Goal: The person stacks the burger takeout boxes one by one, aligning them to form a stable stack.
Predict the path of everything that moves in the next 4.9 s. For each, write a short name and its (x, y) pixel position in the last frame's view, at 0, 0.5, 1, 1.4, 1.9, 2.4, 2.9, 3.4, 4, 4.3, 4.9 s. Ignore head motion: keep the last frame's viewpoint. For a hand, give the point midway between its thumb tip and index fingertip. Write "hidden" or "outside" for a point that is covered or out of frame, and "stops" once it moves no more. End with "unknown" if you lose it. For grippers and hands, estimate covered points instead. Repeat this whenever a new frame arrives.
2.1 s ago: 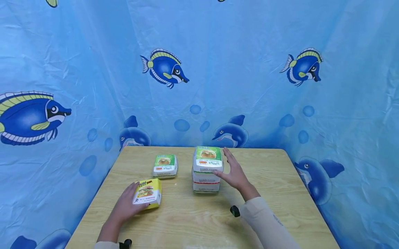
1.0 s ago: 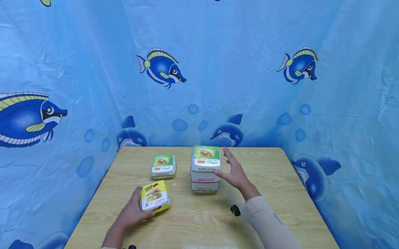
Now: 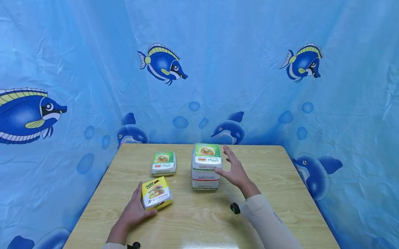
yellow burger box: (157, 194) (155, 186) (156, 171) (163, 161) (170, 150) (178, 146) (190, 142) (204, 143) (209, 145) stops
left hand: (152, 196) (149, 188) (150, 175) (157, 163) (164, 152) (171, 146) (184, 142) (198, 142) (205, 142) (204, 142) unknown

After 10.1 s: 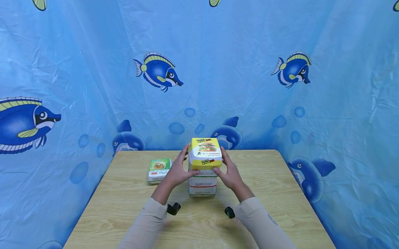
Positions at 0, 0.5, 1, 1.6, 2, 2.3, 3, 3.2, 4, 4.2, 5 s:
green and white burger box: (160, 169) (160, 169) (160, 169) (160, 169) (160, 169) (160, 169) (160, 171) (160, 170) (163, 170) (163, 170) (163, 160)

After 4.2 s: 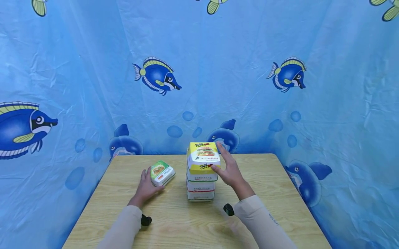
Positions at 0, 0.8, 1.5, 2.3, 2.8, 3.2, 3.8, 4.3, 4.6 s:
green and white burger box: (162, 174) (161, 164) (163, 151) (168, 138) (177, 135) (185, 135) (199, 137) (205, 138) (206, 139)
left hand: (160, 176) (157, 167) (158, 153) (160, 139) (169, 136) (177, 135) (190, 135) (196, 135) (197, 136)
right hand: (217, 154) (217, 153) (217, 152) (217, 152) (217, 152) (217, 152) (219, 149) (222, 145) (223, 144)

